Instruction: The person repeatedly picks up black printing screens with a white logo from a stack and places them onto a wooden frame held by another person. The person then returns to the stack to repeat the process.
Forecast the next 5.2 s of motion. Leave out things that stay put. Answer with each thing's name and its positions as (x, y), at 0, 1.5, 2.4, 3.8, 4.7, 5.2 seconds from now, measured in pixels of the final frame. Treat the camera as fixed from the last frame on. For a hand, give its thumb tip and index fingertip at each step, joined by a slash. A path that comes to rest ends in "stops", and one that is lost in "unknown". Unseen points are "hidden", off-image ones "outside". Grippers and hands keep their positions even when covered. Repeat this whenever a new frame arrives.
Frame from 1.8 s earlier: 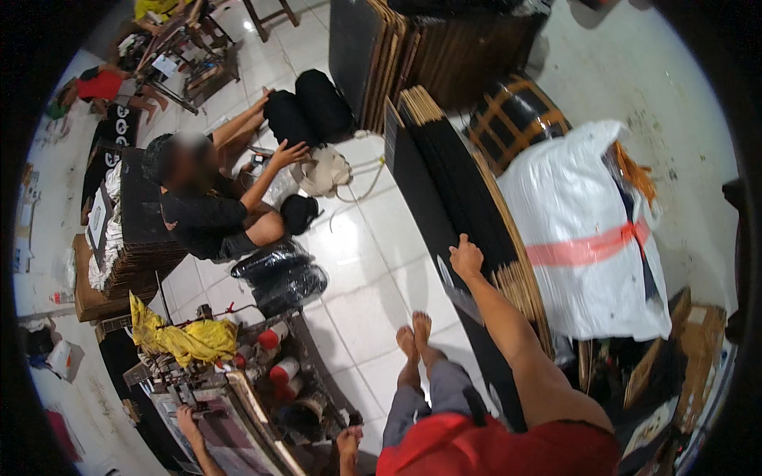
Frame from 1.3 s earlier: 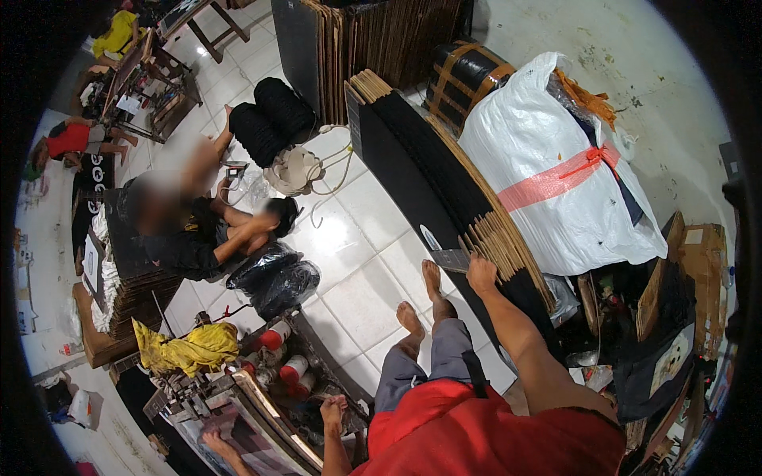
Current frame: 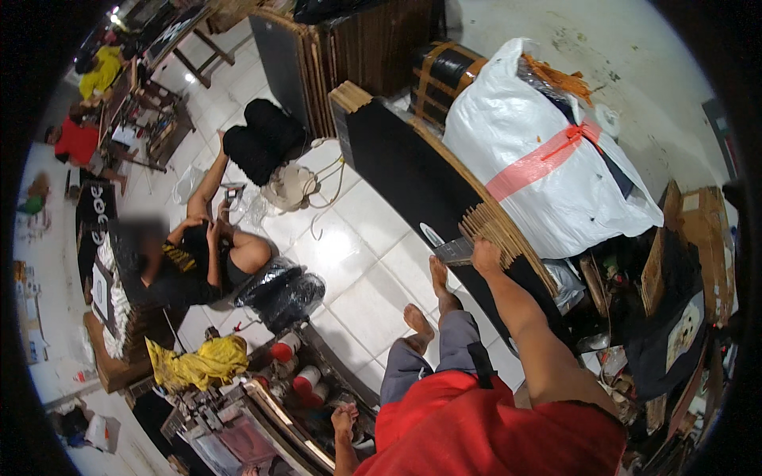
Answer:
black shirt board with white logo: hidden outside outside (516, 436) (475, 394) (490, 329)
left hand: (352, 405)/(351, 407) (388, 442)/(392, 443) outside outside (489, 420)/(492, 413) (424, 463)/(414, 460)
right hand: (479, 249)/(480, 241) (530, 324)/(532, 320) (311, 466)/(306, 458) (547, 421)/(548, 415) (505, 407)/(504, 400) (505, 346)/(507, 341)

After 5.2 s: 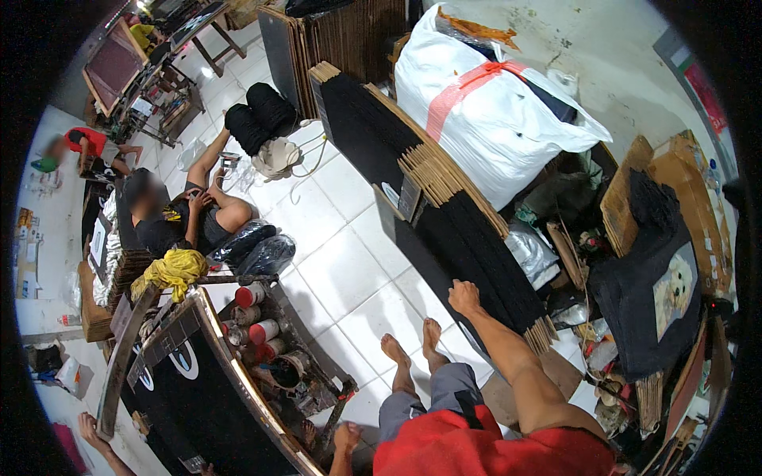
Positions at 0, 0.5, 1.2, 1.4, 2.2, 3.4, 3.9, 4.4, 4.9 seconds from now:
black shirt board with white logo: (436, 271) (446, 260) (451, 261) stops
black shirt board with white logo: (210, 416) (210, 416) (210, 416) (210, 416) (210, 416) (210, 416) (210, 416) (212, 429) (188, 432)
left hand: (363, 428)/(353, 425) (368, 404)/(361, 403) (367, 412)/(362, 413) (368, 406)/(363, 408) (322, 376)/(321, 380) (346, 366)/(345, 368) (363, 403)/(366, 405) (260, 432)/(278, 422) (266, 433)/(273, 430)
right hand: (451, 290)/(455, 286) (469, 277)/(471, 274) (477, 278)/(478, 276) (478, 276)/(481, 272) (506, 365)/(506, 368) (512, 369)/(507, 374) (492, 265)/(490, 265) (446, 288)/(446, 284) (241, 362)/(247, 355)

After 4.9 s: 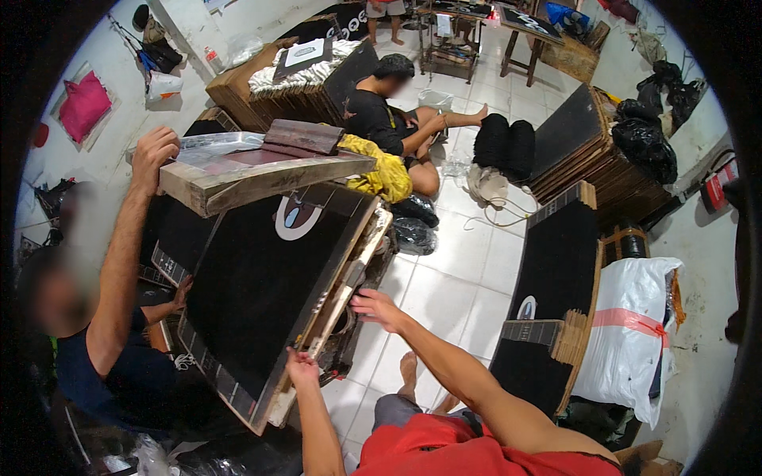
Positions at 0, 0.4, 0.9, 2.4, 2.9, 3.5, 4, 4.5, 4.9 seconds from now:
black shirt board with white logo: (264, 300) (312, 323) (537, 366) (517, 299) (542, 290) (543, 266) (546, 265) stops
left hand: (286, 347)/(295, 353) (383, 404)/(395, 409) (451, 258)/(437, 245) (487, 307)/(489, 289) (389, 367)/(386, 369) (409, 343)/(407, 346) (412, 339)/(409, 339) (428, 329)/(423, 331) (428, 305)/(425, 307)
right hand: (361, 300)/(363, 296) (388, 341)/(390, 335) (559, 440)/(569, 429) (543, 315)/(549, 312) (559, 298)/(562, 298) (562, 265)/(566, 265) (566, 267)/(569, 266) (558, 272)/(566, 270) (542, 344)/(552, 336)

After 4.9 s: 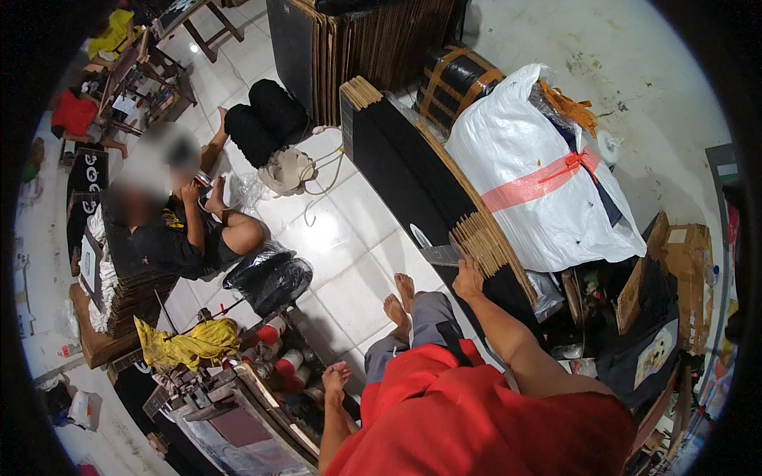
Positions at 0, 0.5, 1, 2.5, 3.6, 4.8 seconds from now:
left hand: (343, 364)/(343, 365) (320, 350)/(321, 352) (317, 371)/(319, 371) (383, 356)/(382, 359) (392, 362)/(389, 365) (373, 343)/(375, 341)
right hand: (459, 279)/(462, 262) (459, 280)/(466, 251) (458, 281)/(465, 251) (475, 306)/(474, 293) (483, 307)/(483, 299) (468, 304)/(472, 302)

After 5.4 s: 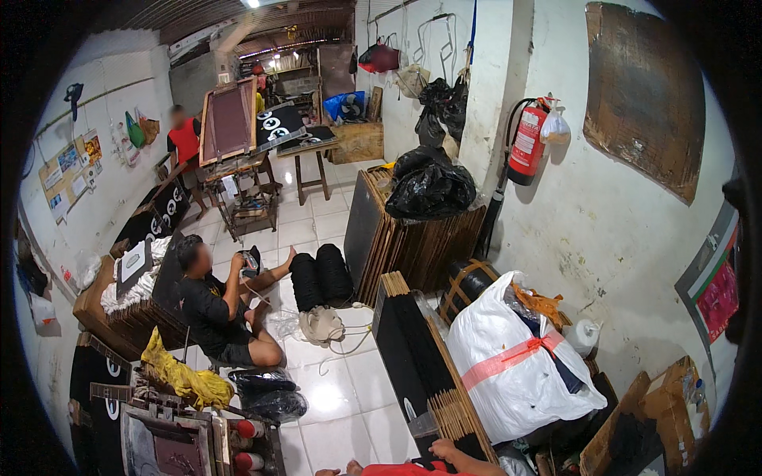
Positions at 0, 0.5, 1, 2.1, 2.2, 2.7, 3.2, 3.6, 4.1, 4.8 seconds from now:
left hand: (336, 472)/(337, 471) (335, 472)/outside (328, 401)/(327, 403) (428, 196)/(425, 182) (428, 197)/(425, 185) (430, 197)/(428, 187) (430, 204)/(428, 199) (428, 209)/(428, 206) (430, 217)/(427, 214) (429, 205)/(423, 198)
right hand: (429, 452)/(431, 450) (427, 456)/(431, 454) (424, 447)/(421, 452) (447, 238)/(451, 237) (448, 211)/(452, 210) (439, 126)/(441, 122) (444, 100)/(447, 96) (452, 103)/(454, 99) (452, 105)/(452, 100) (452, 107)/(453, 105)

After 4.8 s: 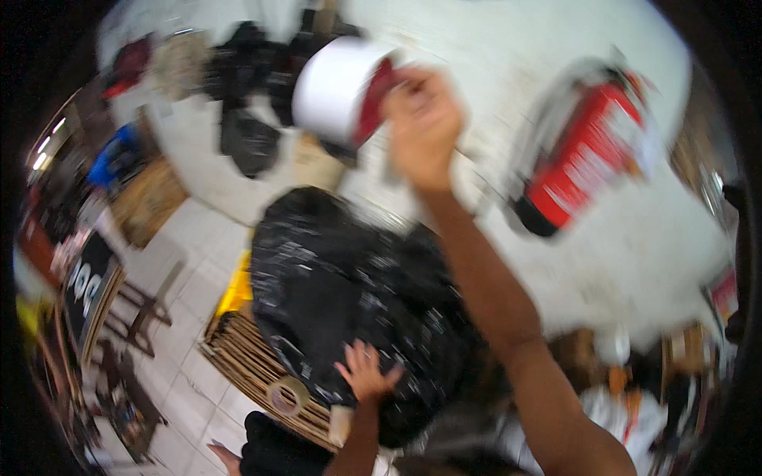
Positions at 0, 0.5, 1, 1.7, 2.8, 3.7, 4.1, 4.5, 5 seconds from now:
red and white tape rolls: (345, 92) (606, 452) (628, 424) (634, 427) stops
left hand: (400, 368)/(369, 350) (364, 348)/(347, 323) outside outside outside outside outside outside outside
right hand: (393, 96)/(395, 86) (609, 456)/(614, 454) (630, 424)/(636, 417) (623, 448)/(635, 435) (624, 471)/(629, 463) outside outside outside outside

